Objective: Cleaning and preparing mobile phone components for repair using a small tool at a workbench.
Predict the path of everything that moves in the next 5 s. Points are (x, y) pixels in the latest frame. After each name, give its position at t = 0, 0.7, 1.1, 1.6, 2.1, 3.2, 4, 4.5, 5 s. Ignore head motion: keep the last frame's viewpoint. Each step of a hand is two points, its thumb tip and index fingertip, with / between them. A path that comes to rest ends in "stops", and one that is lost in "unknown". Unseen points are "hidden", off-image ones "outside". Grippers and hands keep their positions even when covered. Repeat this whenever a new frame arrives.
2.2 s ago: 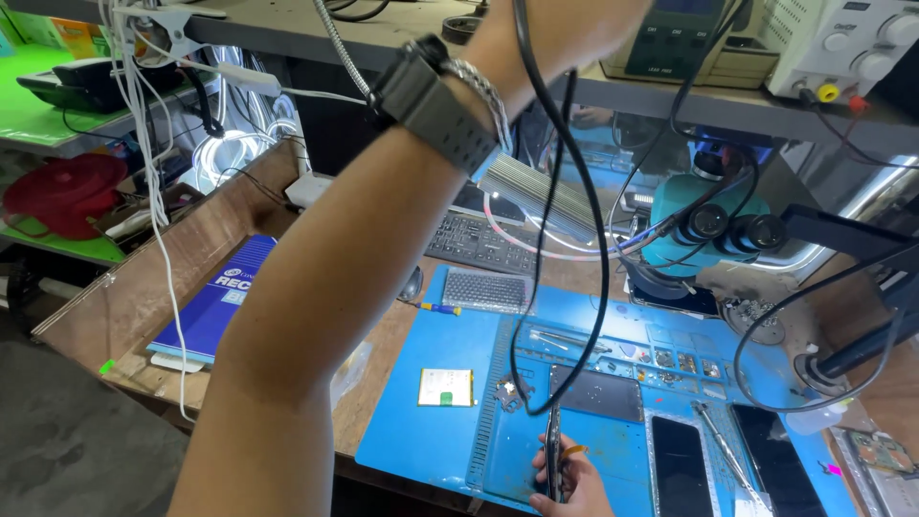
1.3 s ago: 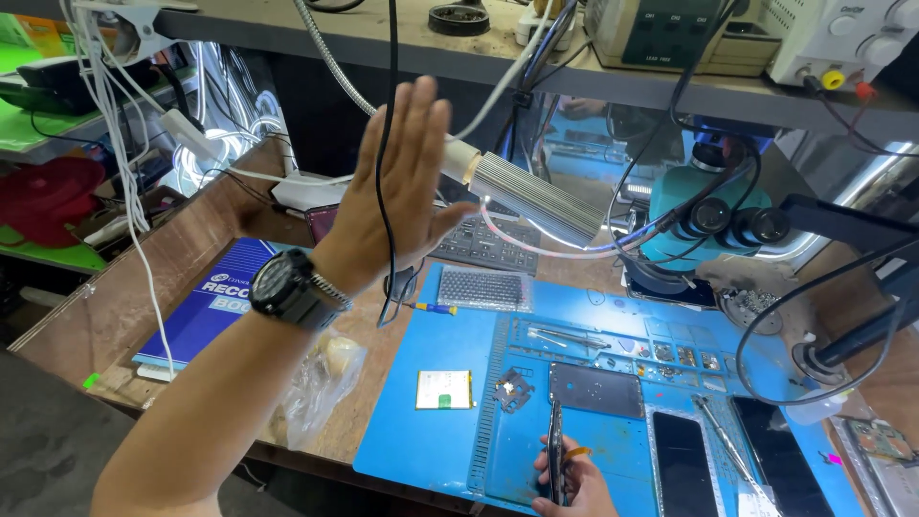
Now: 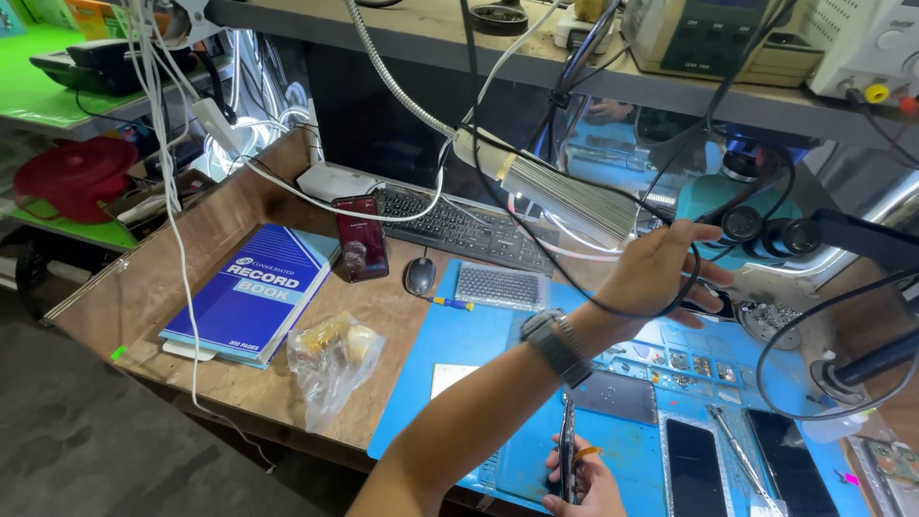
black cable: (589, 299) (434, 208) stops
left hand: (687, 223)/(718, 236) (373, 260)/(374, 253) (356, 274)/(345, 259) (341, 262)/(343, 249) (341, 253)/(342, 243) (338, 255)/(339, 244) (343, 253)/(344, 241) (334, 259)/(334, 244) (391, 339)/(398, 320)
right hand: (537, 486)/(554, 439) (577, 437)/(556, 444) (584, 447)/(560, 449) (587, 449)/(563, 449) (585, 450)/(563, 448) (583, 451)/(561, 451) (569, 455)/(558, 444) (544, 491)/(557, 437) (545, 482)/(559, 437)

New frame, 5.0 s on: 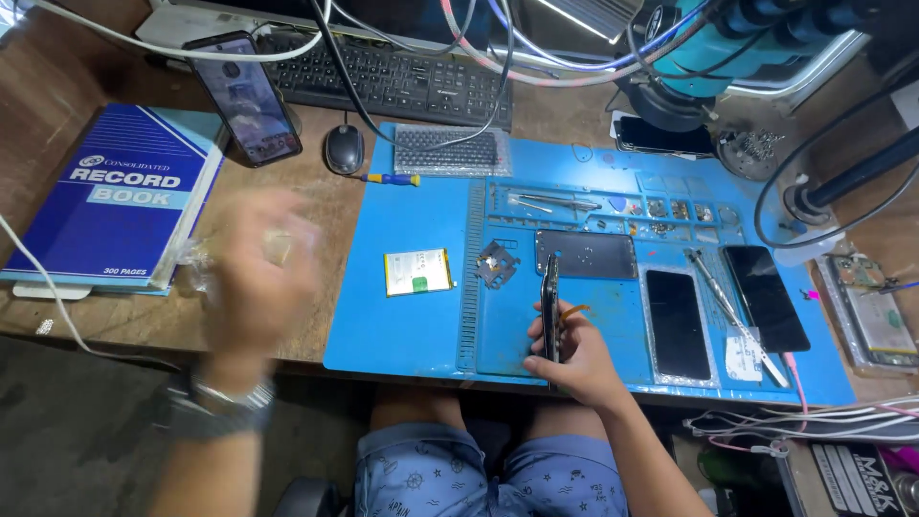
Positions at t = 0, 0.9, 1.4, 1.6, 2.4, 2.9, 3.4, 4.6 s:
phone mid-frame with grey plate: (553, 316) (575, 307) (581, 308) (581, 307) (581, 304) (564, 316) (570, 319) (624, 324)
phone display panel with flex cable: (547, 316) (571, 307) (579, 310) (579, 310) (579, 307) (560, 316) (550, 320) (511, 307)
left hand: (303, 232)/(308, 204) (248, 174)/(214, 147) (251, 159)/(250, 150) (256, 160)/(251, 151) (252, 162)/(230, 138) (557, 335)/(540, 233) (577, 343)/(587, 263) (502, 299)/(501, 265)
right hand: (525, 359)/(534, 309) (547, 345)/(553, 300) (547, 347)/(556, 303) (547, 350)/(555, 305) (548, 347)/(555, 301) (539, 357)/(552, 291) (558, 360)/(565, 291) (602, 363)/(613, 293)

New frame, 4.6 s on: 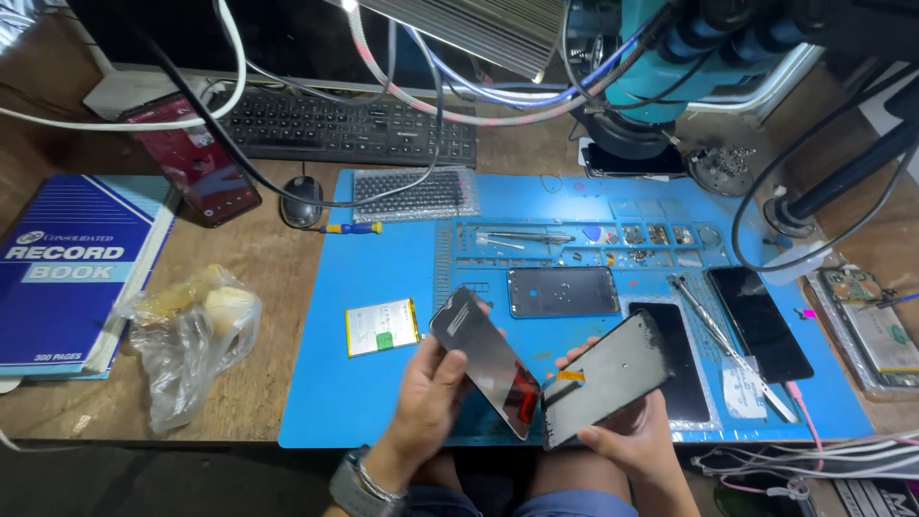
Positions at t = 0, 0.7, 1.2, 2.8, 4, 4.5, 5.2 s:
phone mid-frame with grey plate: (606, 379) (634, 399) (627, 390) (541, 405) (505, 384) (490, 407) (500, 435)
phone display panel with flex cable: (485, 362) (488, 358) (303, 335) stops
metal tweezers: (755, 376) (755, 376) (755, 376) (775, 392) hidden (624, 470) (579, 456)
left hand: (466, 363)/(469, 319) (511, 424)/(502, 380) (299, 360)/(273, 362) (505, 448)/(518, 434) (497, 444)/(467, 347) (477, 449)/(448, 373) (507, 486)/(457, 414)
right hand: (584, 428)/(592, 342) (622, 438)/(612, 358) (636, 412)/(608, 353) (780, 409)/(780, 392) unknown

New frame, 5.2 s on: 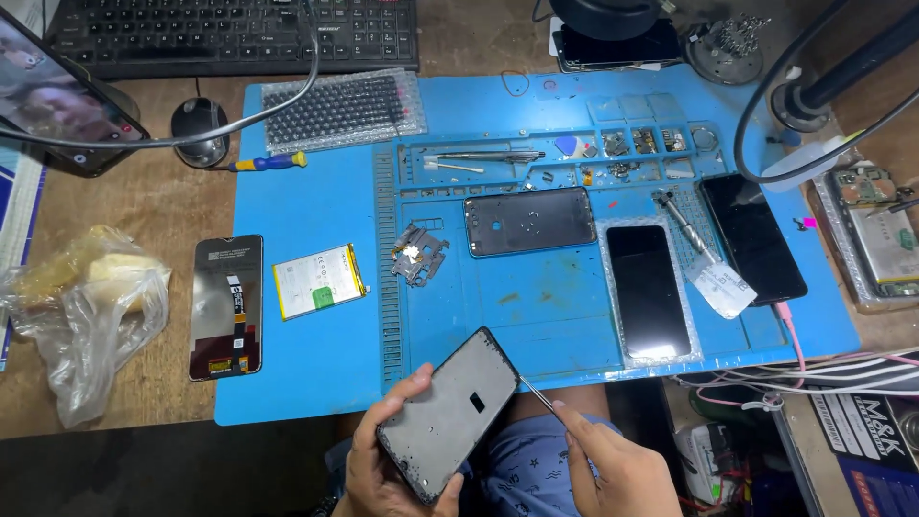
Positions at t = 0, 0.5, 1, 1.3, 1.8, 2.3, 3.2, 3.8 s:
metal tweezers: (549, 404) (538, 395) (540, 397) (535, 395) (530, 389) (526, 382) (520, 374) (518, 371)
left hand: (458, 467)/(399, 393) (464, 463)/(399, 379) (465, 463)/(403, 379) (459, 462)/(399, 379) (448, 463)/(393, 384) (441, 462)/(390, 384) (430, 461)/(387, 377) (428, 455)/(384, 373)
right hand: (574, 443)/(558, 401) (569, 441)/(550, 394) (571, 435)/(550, 394) (562, 429)/(544, 390) (552, 421)/(536, 383) (548, 419)/(535, 375) (536, 406)/(528, 367) (536, 403)/(527, 362)

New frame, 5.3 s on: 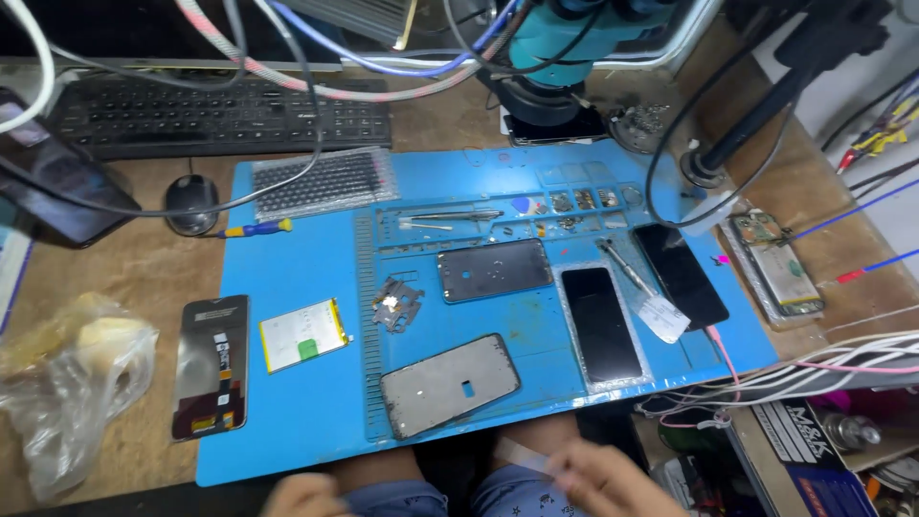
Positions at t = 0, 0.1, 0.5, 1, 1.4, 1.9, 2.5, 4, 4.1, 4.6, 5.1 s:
phone mid-frame with grey plate: (449, 385) (449, 385) (449, 385) (452, 386) (448, 388) (456, 392) (454, 403) (474, 412) (477, 411) (449, 405) (446, 407)
metal tweezers: (534, 460) (592, 387) (612, 316) (576, 362) (545, 401) (533, 376) (543, 391) (526, 398) (526, 395) (524, 392) (524, 379)
right hand: (559, 471)/(551, 482) (598, 414)/(592, 416) (569, 356)/(634, 319) (570, 439)/(562, 411) (554, 427)/(543, 391) (551, 394)/(537, 368) (566, 412)/(548, 385) (544, 431)/(532, 395) (548, 425)/(534, 390) (549, 425)/(532, 387) (550, 396)/(530, 376)

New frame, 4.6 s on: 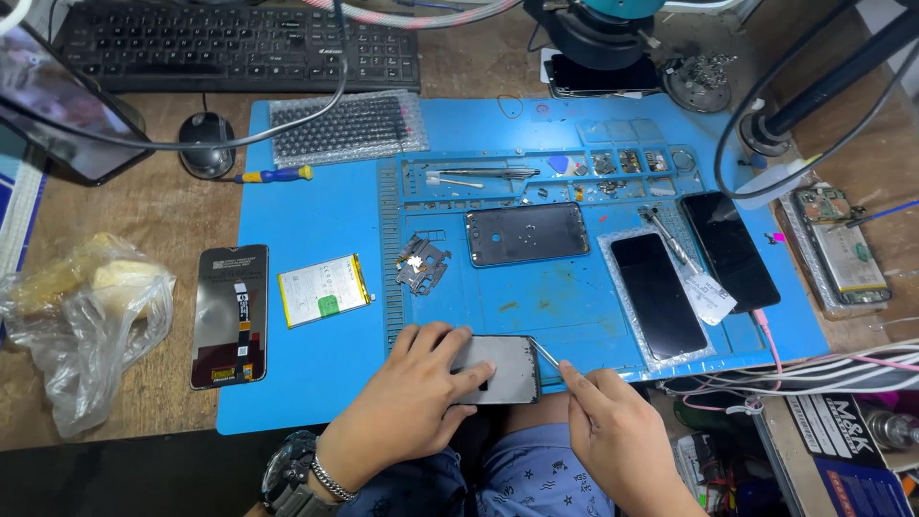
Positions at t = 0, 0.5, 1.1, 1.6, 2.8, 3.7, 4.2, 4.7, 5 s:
phone mid-frame with grey plate: (474, 369) (468, 370) (463, 367) (459, 366) stops
metal tweezers: (554, 362) (555, 348) (548, 337) (531, 334) (469, 335) (546, 278) (544, 275) hidden hidden
thick white cable: (1, 32) (1, 32) (1, 32) (1, 32) (1, 32) outside outside outside outside
left hand: (472, 411)/(488, 372) (461, 405)/(488, 367) (474, 404)/(483, 364) (470, 381)/(468, 365) (485, 390)/(480, 354) outside outside outside outside
right hand: (578, 397)/(563, 357) (583, 368)/(562, 345) (575, 359)/(548, 339) (564, 351)/(534, 332) (502, 354)/(479, 332) (552, 298)/(551, 277) (545, 295)/(549, 270) unknown

